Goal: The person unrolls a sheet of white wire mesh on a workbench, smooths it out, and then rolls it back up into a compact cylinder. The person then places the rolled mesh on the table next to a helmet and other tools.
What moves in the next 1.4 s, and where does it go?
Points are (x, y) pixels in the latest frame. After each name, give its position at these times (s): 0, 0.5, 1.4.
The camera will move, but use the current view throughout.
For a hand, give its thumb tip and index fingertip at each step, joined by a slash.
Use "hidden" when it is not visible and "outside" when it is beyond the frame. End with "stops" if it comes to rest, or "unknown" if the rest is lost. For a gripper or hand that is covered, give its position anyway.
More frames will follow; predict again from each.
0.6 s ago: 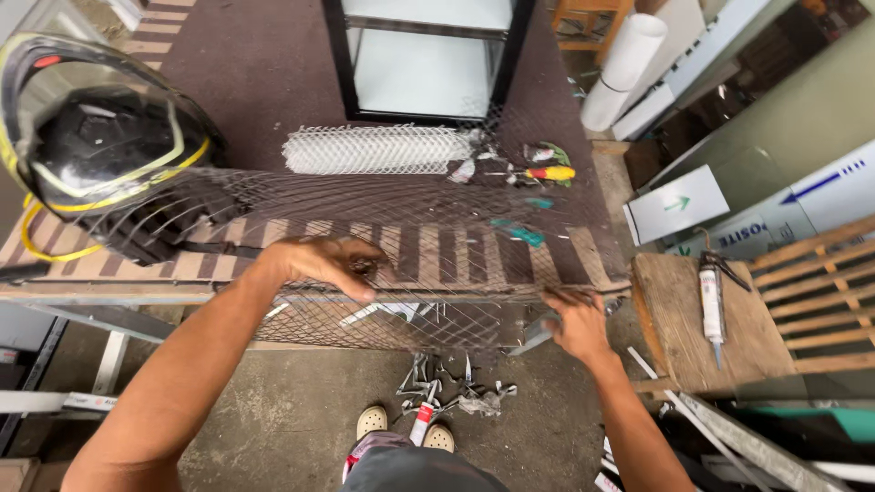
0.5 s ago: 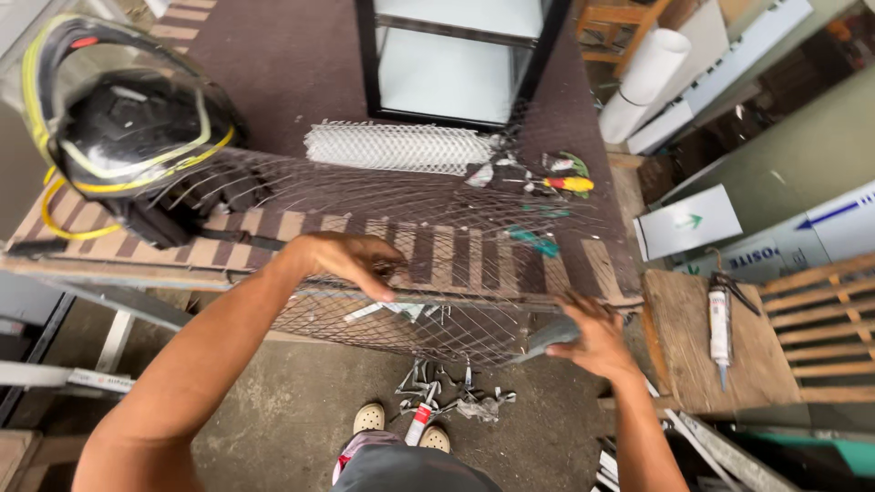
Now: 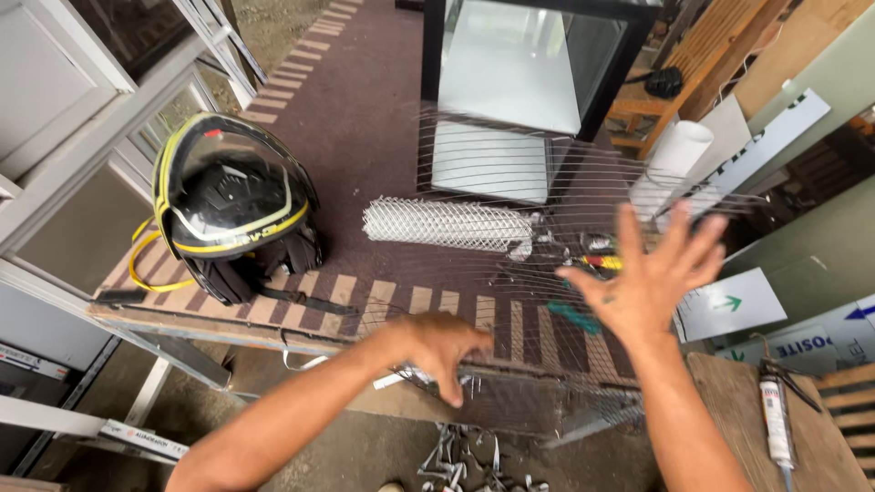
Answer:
dark wire mesh sheet: (526, 267) (509, 282) (416, 280)
left hand: (455, 408)/(484, 354) (385, 401)/(384, 396) (322, 450)/(334, 435)
right hand: (565, 271)/(634, 210) (663, 269)/(739, 234) (531, 222)/(619, 204)

